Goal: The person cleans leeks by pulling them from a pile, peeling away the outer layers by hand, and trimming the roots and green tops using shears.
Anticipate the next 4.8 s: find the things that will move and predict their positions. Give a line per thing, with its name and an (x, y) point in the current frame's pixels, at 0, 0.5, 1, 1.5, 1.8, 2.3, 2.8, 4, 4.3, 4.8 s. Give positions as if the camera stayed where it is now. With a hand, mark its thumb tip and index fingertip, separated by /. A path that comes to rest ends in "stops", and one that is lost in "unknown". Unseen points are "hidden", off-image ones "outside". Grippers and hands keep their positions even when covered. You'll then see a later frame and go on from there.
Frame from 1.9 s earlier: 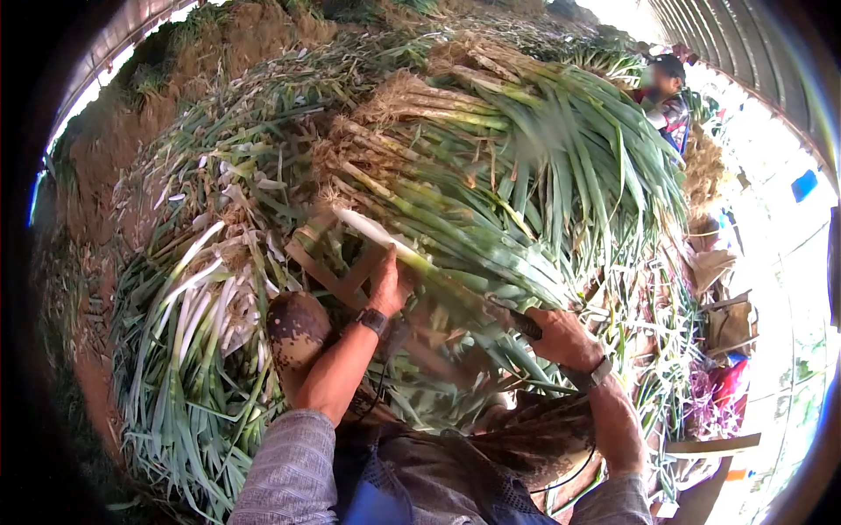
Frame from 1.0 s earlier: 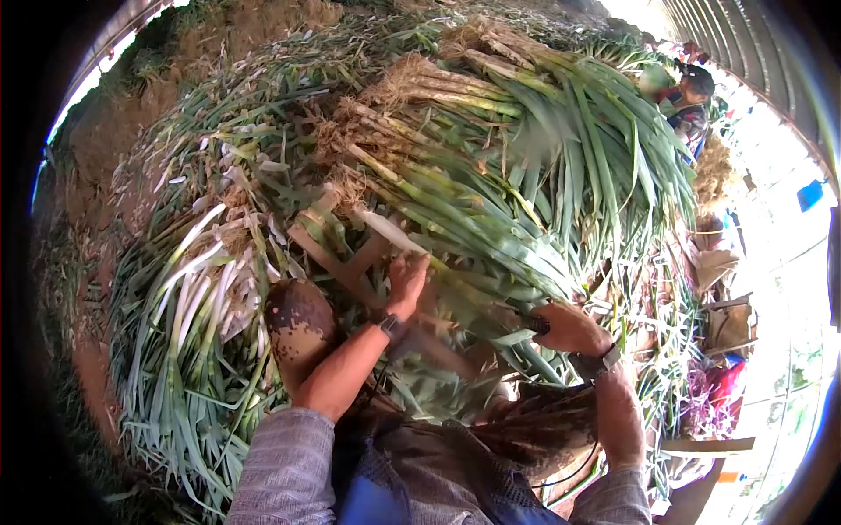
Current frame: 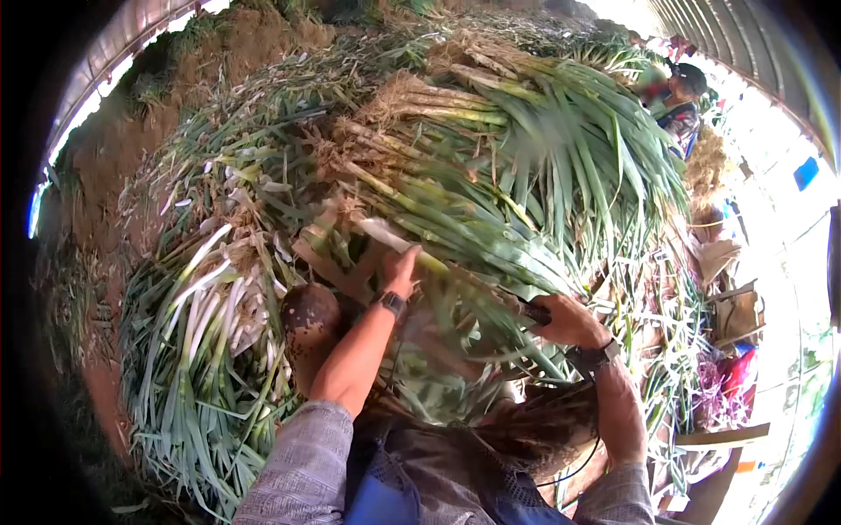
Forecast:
black-handled trimming tool: (515, 304) (516, 306) (509, 301) (501, 266) (479, 257) (442, 211) (420, 214) (398, 211) (400, 207) (388, 207)
thick leek with white stalk: (438, 268) (440, 263) (441, 251) (443, 219) (433, 239) (404, 250) (379, 254) (345, 269) (336, 268) (351, 260)
left hand: (416, 242)/(414, 246) (419, 237)/(415, 241) (408, 223)/(410, 223) (400, 184)/(419, 183) (389, 191)/(418, 197) (389, 199)/(405, 223) (368, 202)/(390, 211) (324, 202)/(353, 222) (331, 199)/(351, 228) (337, 203)/(365, 210)
right hand: (535, 322)/(533, 309) (534, 325)/(533, 309) (529, 320)/(530, 303) (516, 290)/(517, 267) (503, 277)/(503, 254) (478, 239)/(472, 213) (458, 230)/(450, 209) (440, 228)/(431, 204) (443, 220)/(430, 195) (434, 228)/(422, 205)

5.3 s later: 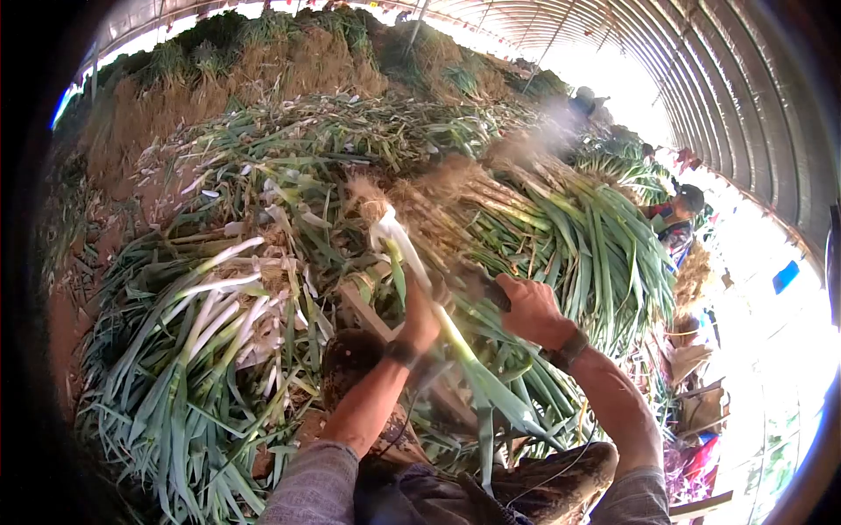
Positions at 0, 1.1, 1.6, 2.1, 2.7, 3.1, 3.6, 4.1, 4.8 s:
black-handled trimming tool: (472, 280) (478, 275) (494, 322) (513, 381) (523, 370) (521, 348) (542, 363) (545, 392) (528, 383)
thick leek with white stalk: (443, 319) (435, 320) (432, 314) (289, 165) (288, 298) hidden hidden hidden hidden
slender leek: hidden hidden hidden hidden (459, 307) (459, 307) (483, 333) (478, 355) (466, 350)
left hand: (409, 261)/(435, 282) (406, 255)/(421, 281) (367, 252)/(393, 266) (265, 34)/(268, 54) (423, 280)/(416, 286) (444, 286)/(443, 289) (486, 325)/(483, 324) (477, 335)/(475, 339) (462, 329)/(461, 336)
right hand: (507, 304)/(501, 284) (509, 296)/(502, 273) (523, 340)/(518, 326) (537, 397)/(531, 385) (538, 385)/(538, 373) (533, 370)/(535, 358) (554, 385)/(556, 372) (561, 407)/(559, 394) (549, 395)/(545, 387)

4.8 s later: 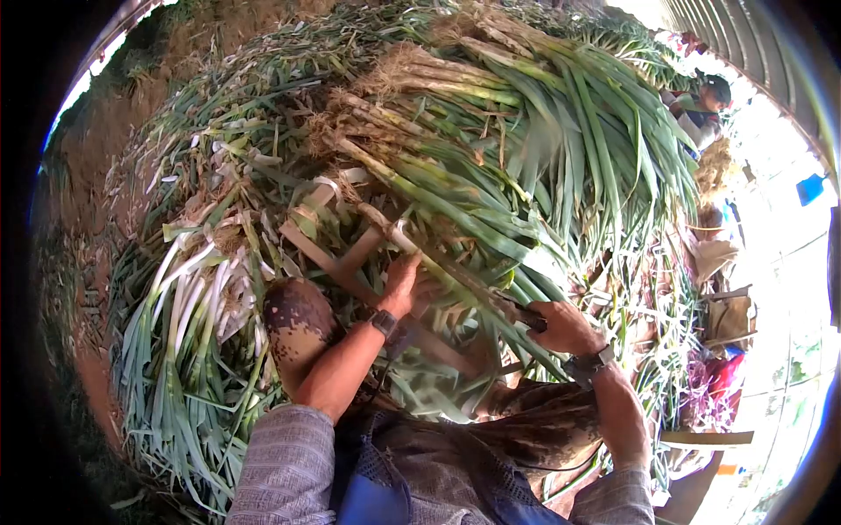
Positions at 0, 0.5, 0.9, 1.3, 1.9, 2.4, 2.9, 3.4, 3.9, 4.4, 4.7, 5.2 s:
black-handled trimming tool: (507, 308) (469, 279) (451, 268) (440, 261) (475, 291) (453, 244) (479, 253) (472, 240) (468, 250) (483, 255) (492, 283) (498, 306)
slender leek: (435, 268) (425, 266) (429, 276) (428, 278) (376, 264) (389, 281) (315, 230) (137, 234) hidden hidden hidden hidden
thin leek with brown outer skin: hidden hidden hidden hidden hidden hidden hidden (406, 191) (397, 204) (408, 211) (420, 250) (428, 261)
left hand: (421, 246)/(425, 253) (423, 252)/(424, 252) (431, 267)/(433, 268) (429, 271)/(433, 274) (343, 225)/(355, 227) (360, 234)/(396, 263) (245, 181)/(290, 188) (137, 169)/(137, 183) (367, 193)/(368, 197) (403, 202)/(403, 207) (429, 261)/(440, 265) (427, 260)/(439, 262)
right hand: (536, 324)/(531, 312) (500, 295)/(494, 276) (489, 286)/(481, 269) (474, 280)/(466, 262) (504, 310)/(493, 288) (481, 277)/(483, 252) (502, 281)/(504, 265) (497, 269)/(498, 255) (495, 273)/(494, 257) (508, 275)/(506, 263) (521, 301)/(517, 287) (527, 321)/(524, 308)

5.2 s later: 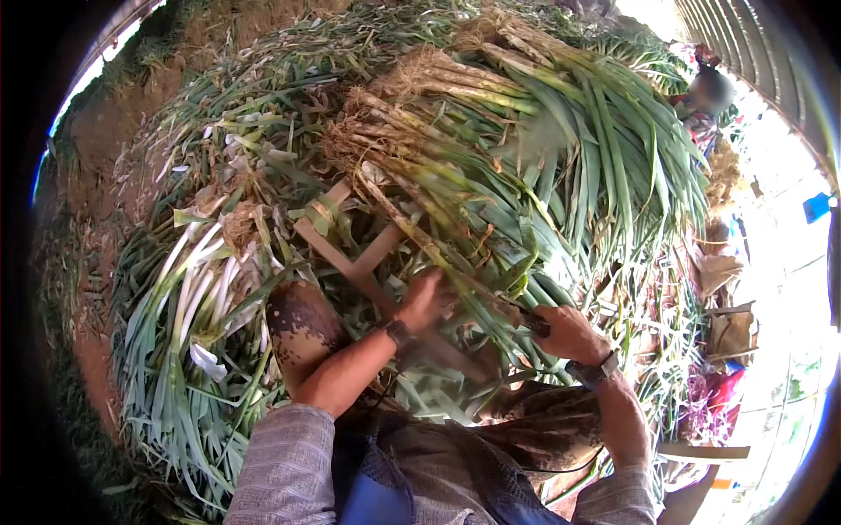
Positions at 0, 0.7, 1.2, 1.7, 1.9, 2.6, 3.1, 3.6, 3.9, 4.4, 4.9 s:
black-handled trimming tool: (511, 312) (479, 287) (474, 287) (474, 281) (474, 275) (467, 271) (467, 259) (469, 259) (466, 269) (464, 275) (469, 284)
thin leek with brown outer skin: (443, 265) (446, 279) (443, 281) (443, 281) (442, 275) (430, 274) (414, 291) (420, 302) (420, 314) (417, 311) (314, 238)
left hand: (442, 264)/(453, 267) (456, 290)/(463, 286) (455, 291)/(452, 287) (418, 234)/(419, 240) (426, 244)/(426, 242) (404, 239)/(419, 244) (387, 231)/(413, 262) (400, 242)/(424, 280) (395, 246)/(417, 281) (391, 249)/(413, 282) (241, 157)/(289, 180)
right hand: (539, 329)/(536, 315) (511, 306)/(500, 286) (501, 307)/(500, 290) (501, 305)/(499, 284) (503, 300)/(501, 278) (494, 295)/(491, 270) (490, 285)/(487, 260) (495, 285)/(495, 260) (494, 294)/(490, 268) (492, 291)/(488, 274) (496, 300)/(491, 280)

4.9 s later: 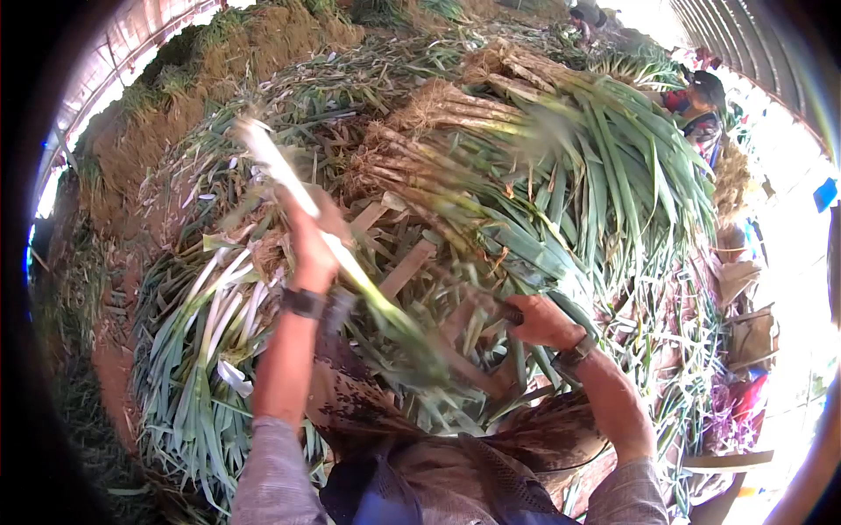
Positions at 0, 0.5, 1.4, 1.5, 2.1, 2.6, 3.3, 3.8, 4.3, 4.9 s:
black-handled trimming tool: (486, 303) (507, 289) (525, 285) (526, 284) (520, 276) (539, 251) (533, 286) (529, 296) (533, 320) (562, 313)
thin leek with brown outer skin: (343, 257) (167, 252) hidden hidden hidden hidden hidden hidden hidden hidden
small leek scrap: hidden hidden hidden (431, 211) (424, 213) (310, 73) hidden hidden hidden hidden
thick leek with yellowish leaves: hidden hidden hidden hidden hidden (458, 241) (458, 241) (469, 250) (465, 285) (465, 287)
left hand: (275, 187)/(318, 208) (171, 206)/(168, 224) (404, 181)/(398, 191) (408, 178)/(404, 184) (442, 201)/(435, 197) (334, 58)/(336, 75) (416, 261)/(415, 250) (459, 245)/(464, 245) (454, 272)/(458, 271) (450, 273)/(455, 273)
right hand: (512, 317)/(506, 299) (527, 312)/(527, 299) (543, 309)/(548, 296) (544, 308)/(548, 295) (531, 301)/(535, 281) (543, 283)/(549, 268) (548, 314)/(553, 298) (548, 317)/(550, 305) (553, 340)/(555, 323) (586, 336)/(584, 329)

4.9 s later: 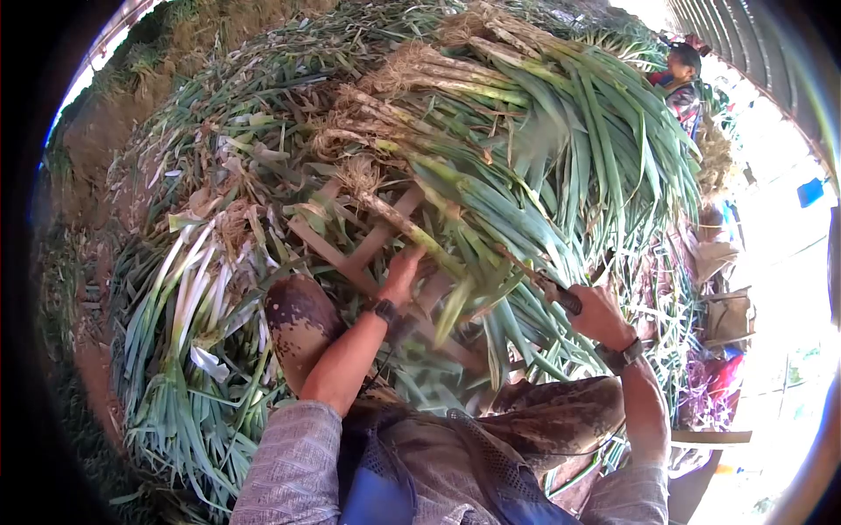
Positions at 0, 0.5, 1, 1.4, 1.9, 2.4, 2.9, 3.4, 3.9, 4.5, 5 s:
black-handled trimming tool: (544, 285) (502, 314) (466, 292) (465, 293) (470, 280) (482, 284) (495, 283) (496, 290) (490, 289) (493, 298) (493, 285)
thick leek with yellowish leaves: (440, 256) (402, 248) (397, 243) (399, 243) (412, 247) (411, 252) (411, 250) (420, 253) (405, 241) (399, 234) (414, 228)
left hand: (425, 241)/(430, 242) (366, 208)/(384, 214) (358, 213)/(383, 214) (387, 223)/(394, 223) (417, 250)/(425, 246) (402, 245)/(399, 240) (416, 265)/(418, 261) (421, 248)/(423, 245) (388, 213)/(396, 209) (379, 187)/(389, 189) (384, 191)/(410, 194)
right hand: (569, 309)/(567, 302) (528, 330)/(527, 315) (497, 307)/(495, 293) (494, 309)/(491, 292) (492, 300)/(492, 285) (506, 303)/(507, 289) (520, 306)/(517, 291) (521, 311)/(522, 300) (519, 310)/(513, 296) (522, 315)/(519, 300) (513, 301)/(513, 287)

